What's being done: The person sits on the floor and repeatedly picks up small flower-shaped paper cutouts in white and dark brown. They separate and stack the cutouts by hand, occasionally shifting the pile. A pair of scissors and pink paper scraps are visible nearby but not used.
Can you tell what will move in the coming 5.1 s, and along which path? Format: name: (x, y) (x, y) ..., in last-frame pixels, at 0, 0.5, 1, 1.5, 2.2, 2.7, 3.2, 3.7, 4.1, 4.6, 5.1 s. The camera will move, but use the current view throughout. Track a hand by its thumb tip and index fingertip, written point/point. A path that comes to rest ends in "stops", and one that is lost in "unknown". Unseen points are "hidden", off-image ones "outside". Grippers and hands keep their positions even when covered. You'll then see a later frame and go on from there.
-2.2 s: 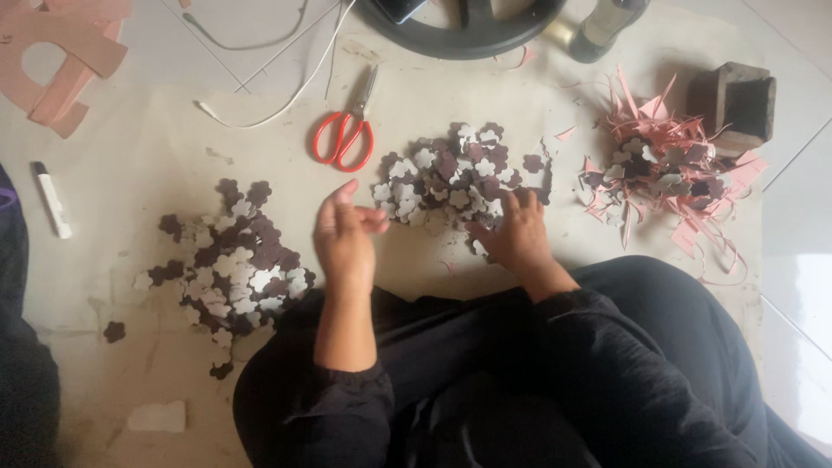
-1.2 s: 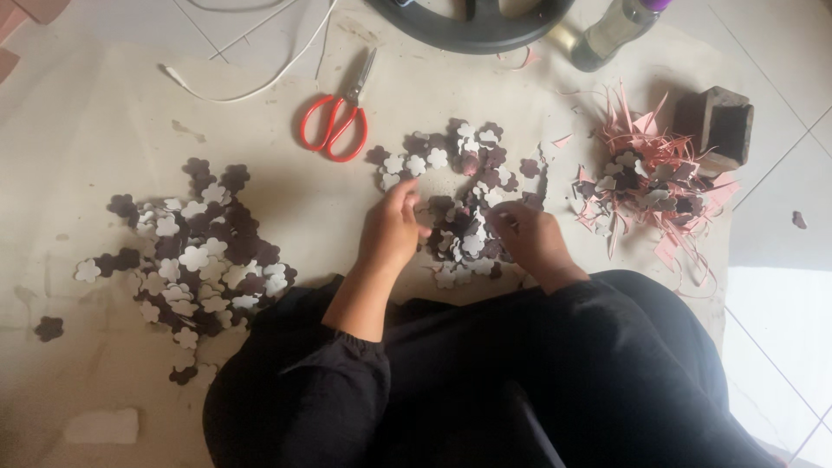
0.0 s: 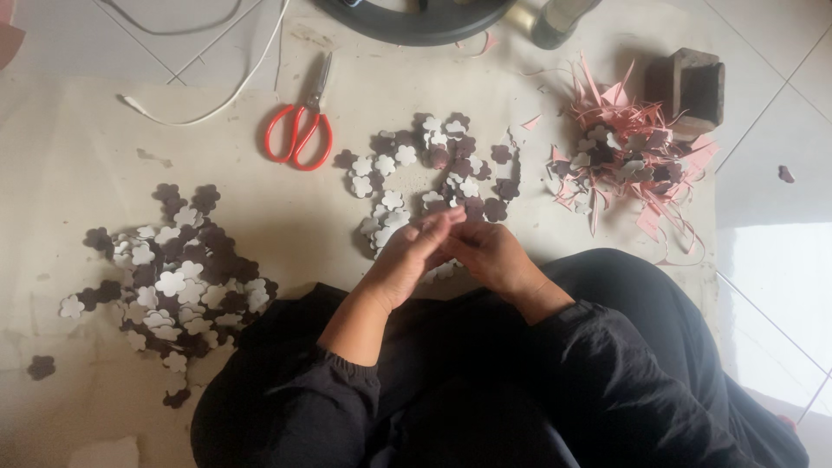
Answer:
small stack of flower cutouts: (449, 231) (396, 224) (439, 210) (403, 204) (382, 203) (403, 218) (373, 213) (384, 218) (435, 212) (433, 214) (422, 206)
left hand: (432, 214)/(461, 219) (396, 203)/(408, 200) (427, 204)/(446, 203) (403, 197)/(402, 202) (356, 178)/(392, 176) (392, 196)/(413, 186) (364, 186)/(380, 177) (401, 197)/(399, 206) (431, 217)/(431, 223) (427, 213)/(431, 217) (415, 206)/(415, 210)
right hand: (443, 239)/(435, 240) (434, 167)/(437, 145) (457, 207)/(449, 201) (474, 204)/(479, 198) (445, 206)/(442, 196) (419, 223)/(417, 212) (440, 217)/(423, 195) (450, 191)/(440, 190) (451, 231)/(454, 213) (445, 229)/(447, 209) (465, 208)/(468, 195)

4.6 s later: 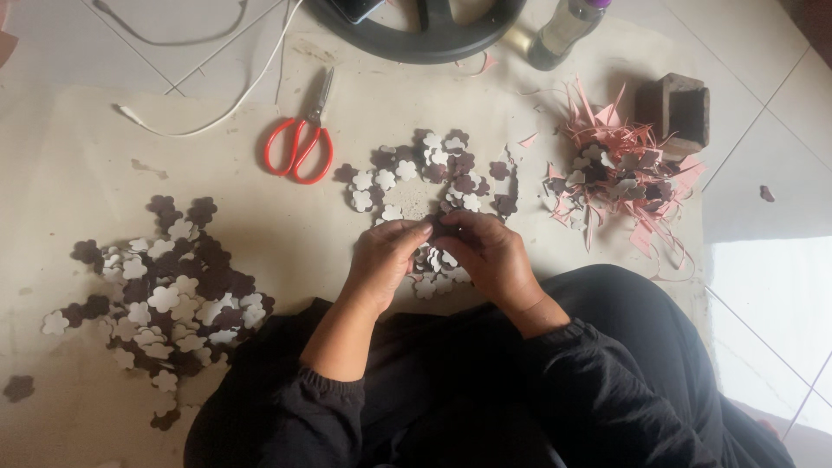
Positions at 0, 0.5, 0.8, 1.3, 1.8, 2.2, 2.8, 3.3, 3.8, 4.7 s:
small stack of flower cutouts: (433, 229) (421, 221) (423, 220) (425, 228) (388, 250) (347, 244) hidden hidden hidden hidden
left hand: (427, 228)/(431, 232) (414, 221)/(414, 224) (414, 221)/(415, 225) (416, 222)/(421, 234) (384, 217)/(424, 224) (335, 209)/(346, 221) (75, 311)/(100, 308) (98, 302)/(72, 312) (396, 226)/(384, 219) (369, 215)/(371, 212)
right hand: (445, 244)/(446, 225) (464, 224)/(467, 211) (445, 230)/(440, 225) (441, 224)/(433, 221) (396, 258)/(385, 228) (424, 231)/(428, 196) (414, 271)/(421, 228) (357, 264)/(348, 233) (445, 225)/(433, 213) (430, 219)/(429, 208)

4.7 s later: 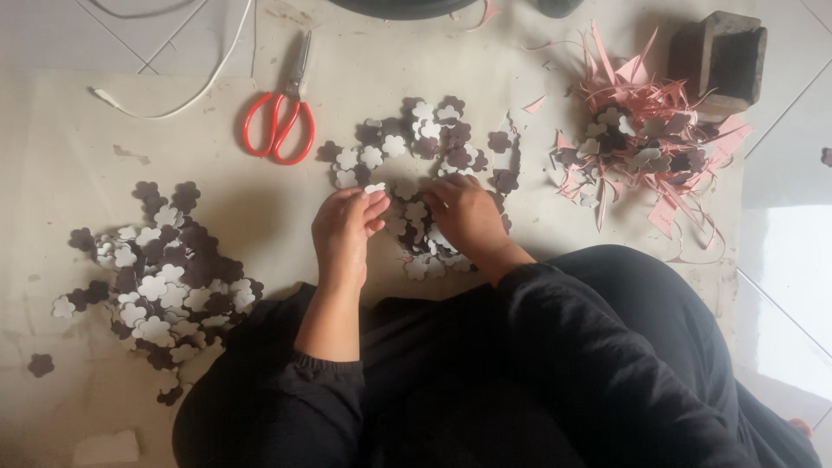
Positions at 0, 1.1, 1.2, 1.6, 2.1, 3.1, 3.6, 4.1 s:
small stack of flower cutouts: (374, 191) (417, 209) (421, 207) (390, 206) (385, 205) (402, 213) (417, 194) (411, 199)
left hand: (361, 193)/(364, 189) (406, 197)/(434, 189) (411, 190)/(433, 186) (381, 190)/(399, 182) (378, 187)/(390, 179) (376, 179)/(413, 204) (399, 198)/(404, 179) (386, 191)/(417, 183)
right hand: (427, 196)/(426, 183) (435, 229)/(429, 220) (436, 219)/(430, 209) (445, 221)/(442, 202) (440, 222)/(446, 210) (445, 190)/(444, 186) (433, 209)/(429, 189) (415, 203)/(422, 197)

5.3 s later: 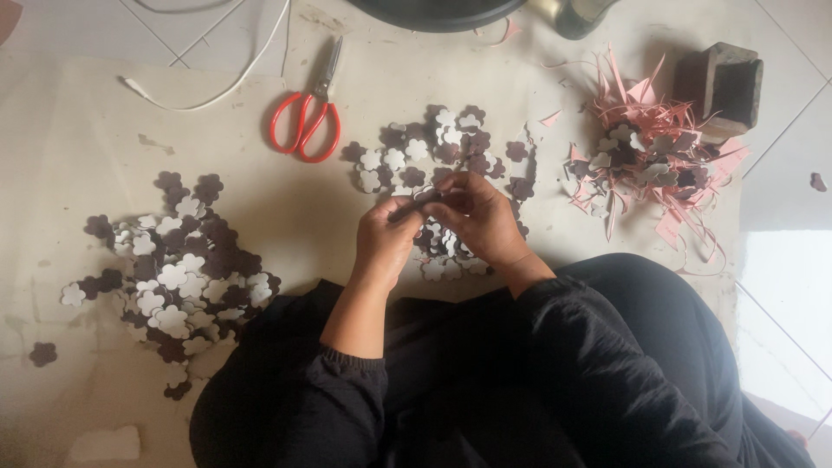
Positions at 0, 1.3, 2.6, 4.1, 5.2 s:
small stack of flower cutouts: (415, 205) (426, 201) (376, 205) (392, 210) (393, 199)
left hand: (425, 210)/(424, 208) (426, 202)/(426, 190) (358, 180)/(375, 181) (394, 183)/(399, 177) (387, 175)/(394, 184)
right hand: (436, 206)/(441, 190) (444, 207)/(442, 193) (425, 204)/(424, 193) (464, 213)/(468, 202) (447, 194)/(443, 180)

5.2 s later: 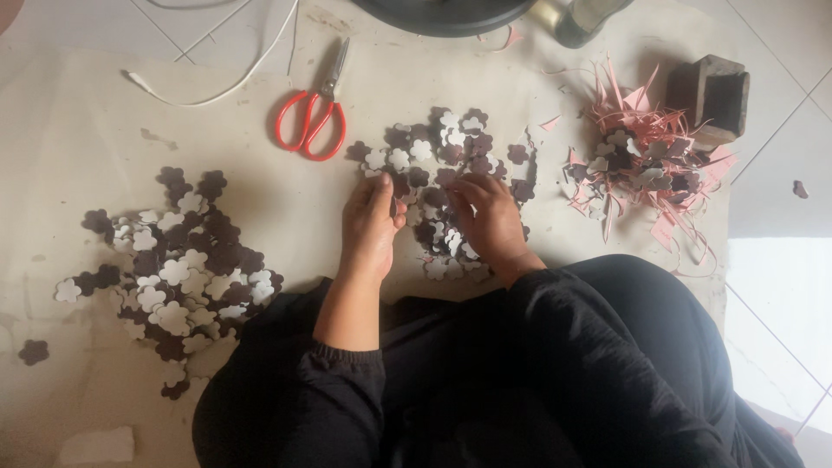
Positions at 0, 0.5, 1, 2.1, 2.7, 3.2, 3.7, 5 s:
small stack of flower cutouts: (395, 199) (399, 203) (384, 207) (377, 211) (396, 212) (386, 203) (392, 205) (408, 180)
left hand: (390, 176)/(397, 185) (395, 184)/(392, 174) (375, 193)/(373, 188) (374, 186)/(375, 189) (376, 172)/(394, 180) (380, 186)/(391, 173) (390, 190)/(391, 191) (392, 187)/(394, 192)
right hand: (449, 195)/(445, 181) (445, 204)/(442, 186) (453, 190)/(449, 180) (420, 226)/(419, 210) (426, 211)/(423, 202) (435, 192)/(437, 183) (425, 195)/(422, 192) (435, 192)/(441, 187)

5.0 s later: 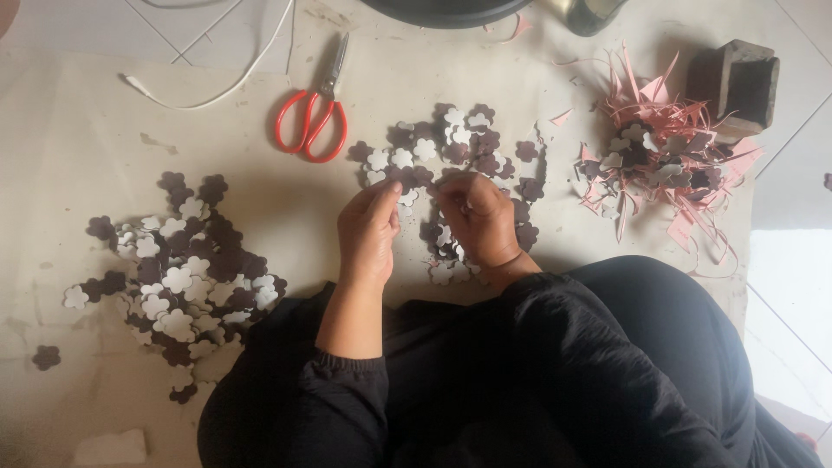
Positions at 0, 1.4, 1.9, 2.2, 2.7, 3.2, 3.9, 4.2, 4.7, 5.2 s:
small stack of flower cutouts: (412, 181) (423, 188) (423, 188) (427, 187) (451, 192) (190, 241) hidden hidden hidden hidden
few dark brown flower cutouts: hidden hidden hidden hidden hidden hidden hidden hidden (429, 214) (447, 223)
left hand: (396, 188)/(398, 193) (419, 191)/(421, 194) (408, 189)/(412, 192) (415, 185)/(421, 188) (440, 192)/(451, 205) (204, 219)/(190, 235) (345, 213)/(342, 182) (416, 229)/(423, 203) (422, 218)/(418, 207) (434, 227)/(434, 217)
right hand: (439, 192)/(446, 187) (440, 184)/(435, 184) (439, 181)/(435, 179) (461, 184)/(455, 184) (448, 200)/(451, 192) (518, 212)/(511, 205) (452, 226)/(443, 213) (451, 221)/(436, 203) (481, 209)/(472, 189) (463, 207)/(464, 201)

